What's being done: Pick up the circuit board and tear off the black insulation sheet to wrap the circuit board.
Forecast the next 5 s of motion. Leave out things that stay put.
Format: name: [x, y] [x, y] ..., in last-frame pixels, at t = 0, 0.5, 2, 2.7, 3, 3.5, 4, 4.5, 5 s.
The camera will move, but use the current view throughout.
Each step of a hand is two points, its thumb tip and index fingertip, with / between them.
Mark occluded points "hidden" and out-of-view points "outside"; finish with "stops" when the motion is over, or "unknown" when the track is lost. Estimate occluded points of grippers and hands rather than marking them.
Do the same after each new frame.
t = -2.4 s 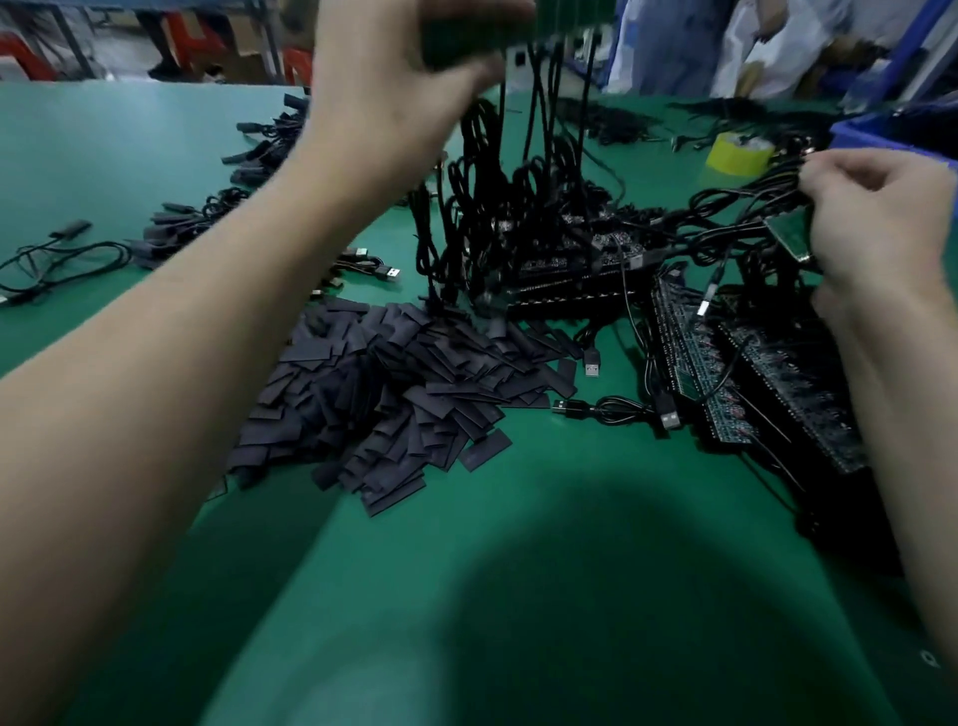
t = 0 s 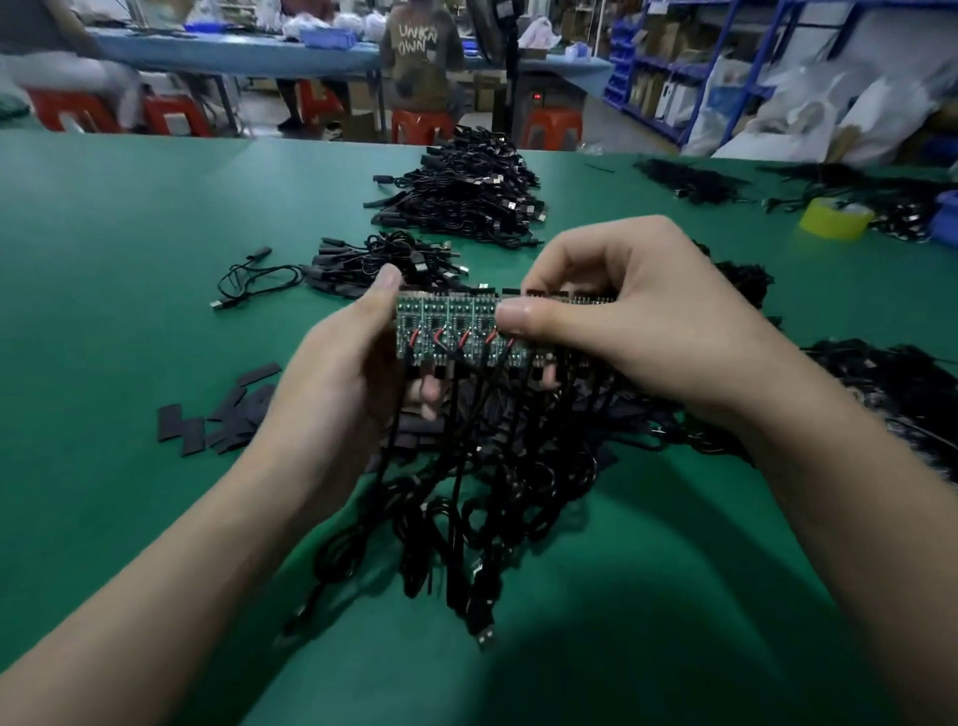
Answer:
circuit board strip with black cables: [501, 326] [527, 383] hidden [527, 448] stops
small circuit board with USB cable: [409, 329] [471, 385] [467, 319] [487, 364] [486, 381] [490, 398] [488, 409] [489, 415] [481, 440]
black insulation sleeve: hidden hidden hidden [467, 410] [463, 430] [443, 400] [448, 409] [452, 419] [467, 441]
left hand: [405, 265]/[461, 314] [485, 370]/[499, 398] [441, 344]/[456, 353] [458, 407]/[469, 402] [489, 445]/[480, 404] [455, 411]/[456, 386] [462, 422]/[462, 389] [470, 434]/[467, 397] [479, 449]/[484, 418]
right hand: [491, 318]/[523, 327] [520, 368]/[522, 374] [453, 358]/[439, 396] [482, 392]/[510, 423] [481, 406]/[501, 435] [506, 385]/[517, 439] [498, 399]/[513, 450] [499, 408]/[515, 456] [486, 423]/[496, 472]

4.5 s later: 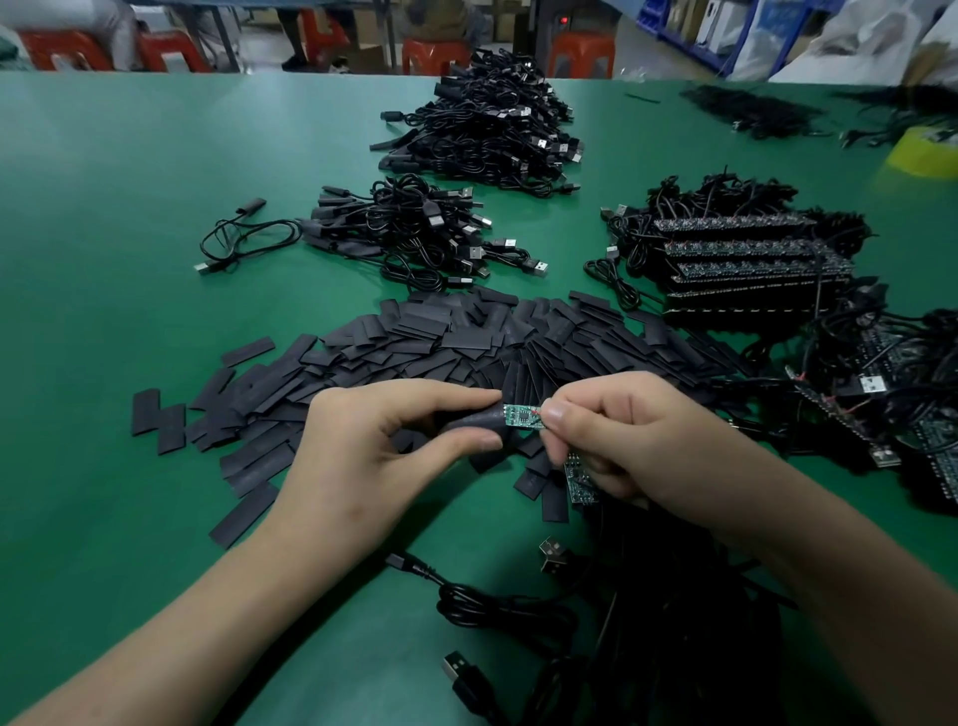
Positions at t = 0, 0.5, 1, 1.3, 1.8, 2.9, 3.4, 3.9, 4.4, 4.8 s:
small circuit board with USB cable: [525, 416] [516, 448] [509, 424] [504, 435] [501, 427] [512, 430] [516, 443] [518, 454] [520, 454] [522, 434]
black insulation sleeve: [477, 421] [497, 448] [487, 426] [493, 435] [496, 427] [512, 430] [516, 443] [518, 454] [520, 454] [522, 434]
left hand: [500, 440]/[496, 391] [512, 460]/[518, 418] [497, 436]/[500, 401] [504, 445]/[507, 409] [496, 435]/[492, 401] [490, 442]/[506, 413] [493, 446]/[509, 423] [505, 467]/[514, 442] [505, 460]/[505, 439] [506, 451]/[522, 407]
right hand: [539, 408]/[559, 470] [522, 429]/[533, 488] [529, 424]/[531, 433] [517, 434]/[518, 440] [521, 428]/[523, 439] [532, 423]/[533, 416] [532, 434]/[535, 433] [518, 442]/[521, 438] [519, 440]/[523, 440] [528, 423]/[534, 421]

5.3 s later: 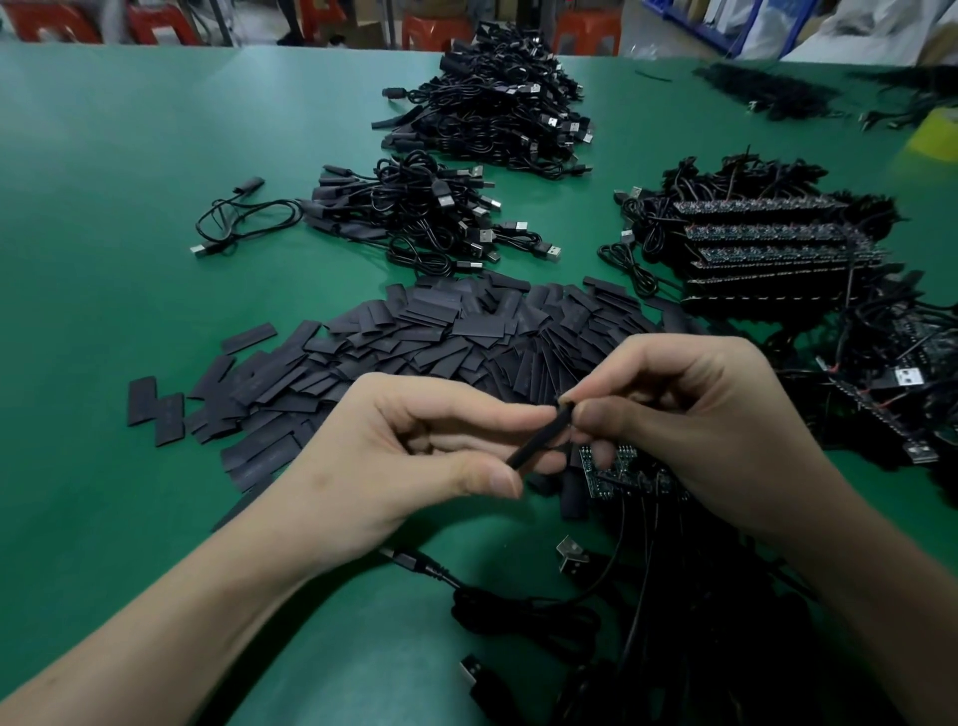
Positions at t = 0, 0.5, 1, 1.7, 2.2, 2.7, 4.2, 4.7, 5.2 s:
shorter circuit board strip with black cables: [873, 410] [873, 410] [873, 410] [873, 410] [873, 410] [875, 410] outside outside outside
small circuit board with USB cable: [540, 436] [530, 399] [450, 286] [357, 156] stops
black insulation sleeve: [540, 436] [530, 399] [450, 286] [357, 156] stops
left hand: [516, 492]/[554, 409] [487, 410]/[518, 369] [504, 407]/[522, 384] [545, 462]/[555, 451] [706, 525]/[697, 508] [635, 502]/[625, 515] [865, 313]/[884, 326] [764, 191]/[778, 194] unknown
right hand: [576, 426]/[572, 414] [591, 418]/[569, 387] [567, 139]/[585, 189] [523, 253]/[519, 254] [899, 365]/[848, 350] [859, 454]/[857, 346] outside outside [832, 352]/[815, 394]

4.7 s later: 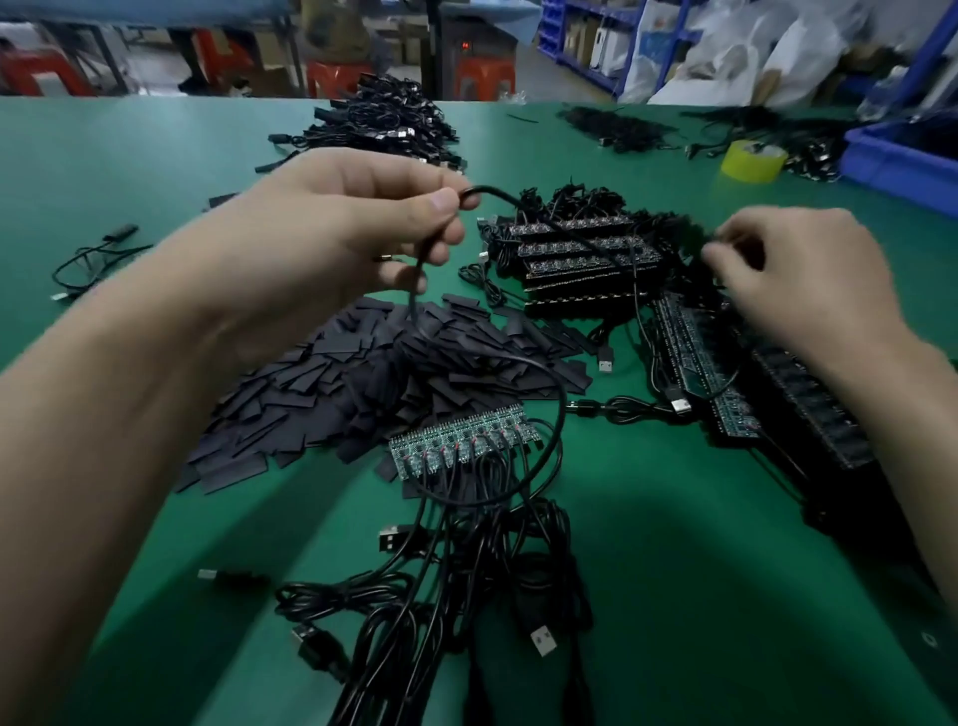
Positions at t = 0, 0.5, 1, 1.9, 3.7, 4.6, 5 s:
circuit board strip with black cables: [463, 440] [463, 440] [463, 440] [456, 407] [394, 410] stops
shorter circuit board strip with black cables: [718, 262] [675, 285] [634, 308] stops
small circuit board with long USB cable: [400, 457] [400, 457] [400, 457] [419, 410] [488, 75] [375, 389] [376, 340]
black insulation sleeve: hidden hidden hidden hidden hidden [293, 375] [362, 393]
right hand: [703, 247]/[712, 247] [566, 332]/[568, 366] [490, 577]/[497, 575] [419, 410]/[431, 417] [497, 102]/[465, 132] [399, 381]/[401, 402] [383, 363]/[386, 373]

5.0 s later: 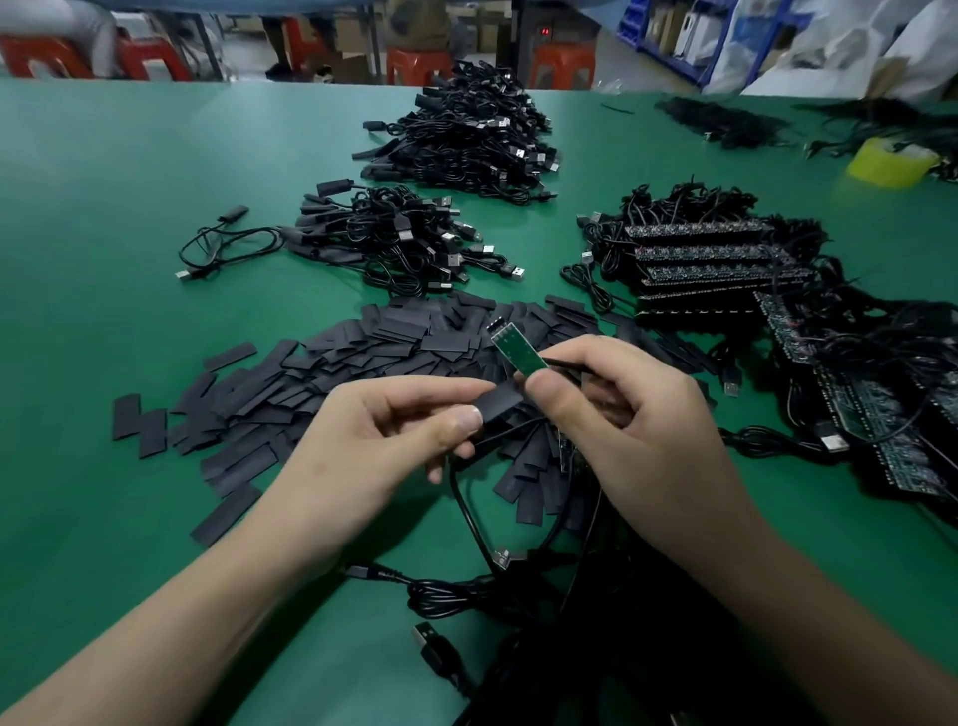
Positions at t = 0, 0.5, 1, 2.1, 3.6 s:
small circuit board with long USB cable: [518, 349] [516, 373] [520, 401] [519, 418] [499, 420]
black insulation sleeve: [495, 404] [491, 425] [461, 400] [473, 430] [469, 422]
left hand: [472, 423]/[490, 396] [504, 460]/[503, 411] [461, 413]/[468, 378] [466, 442]/[472, 400] [483, 427]/[492, 392]
right hand: [533, 376]/[527, 386] [508, 418]/[521, 407] [538, 395]/[540, 447] [531, 403]/[541, 467] [536, 425]/[538, 432]

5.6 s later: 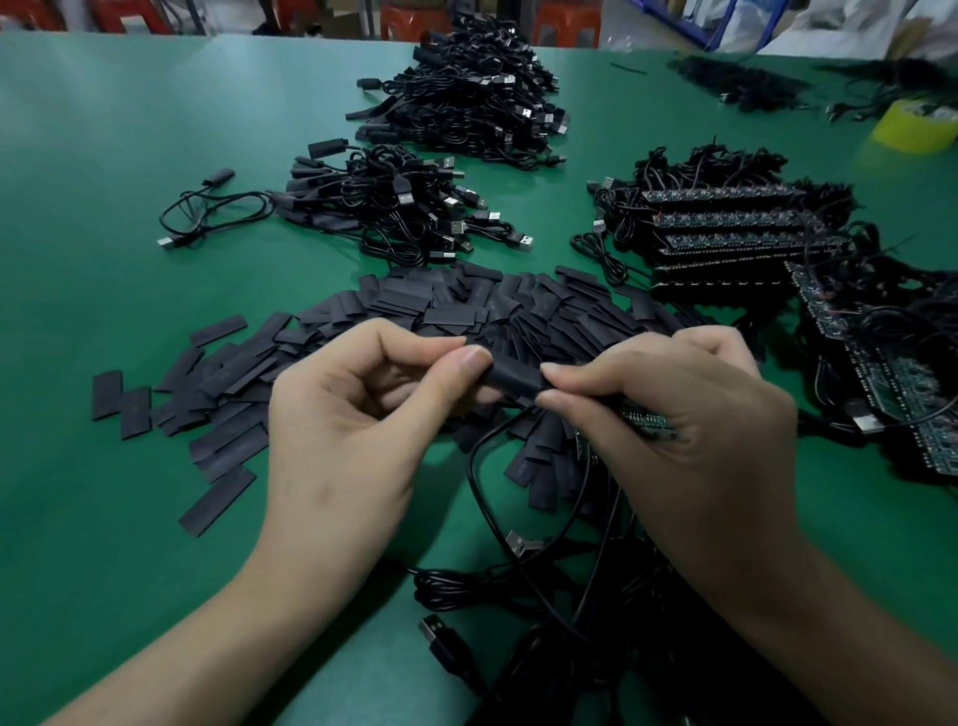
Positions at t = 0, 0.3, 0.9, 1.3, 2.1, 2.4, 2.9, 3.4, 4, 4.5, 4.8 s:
small circuit board with long USB cable: [512, 376] [498, 359] [496, 369] [497, 398] [506, 389] [507, 375] [518, 348] [712, 85] [608, 99] [547, 2] [507, 38]
black insulation sleeve: [509, 374] [497, 359] [494, 369] [497, 398] [506, 389] [507, 375] [518, 348] [712, 85] [608, 99] [547, 2] [507, 38]
left hand: [473, 370]/[464, 370] [460, 354]/[456, 347] [521, 383]/[479, 359] [529, 408]/[495, 392] [466, 367]/[476, 371] [475, 377]/[485, 364] [486, 371]/[484, 333] [593, 663]/[592, 604] [547, 166]/[545, 154] [564, 271]/[582, 223] [564, 287]/[578, 322]
right hand: [546, 383]/[555, 381] [550, 376]/[545, 367] [554, 369]/[550, 378] [538, 386]/[540, 399] [551, 384]/[551, 381] [555, 380]/[555, 375] [573, 360]/[567, 357] [757, 140]/[741, 148] [636, 158]/[609, 267] [557, 73]/[488, 154] [511, 95]/[452, 147]

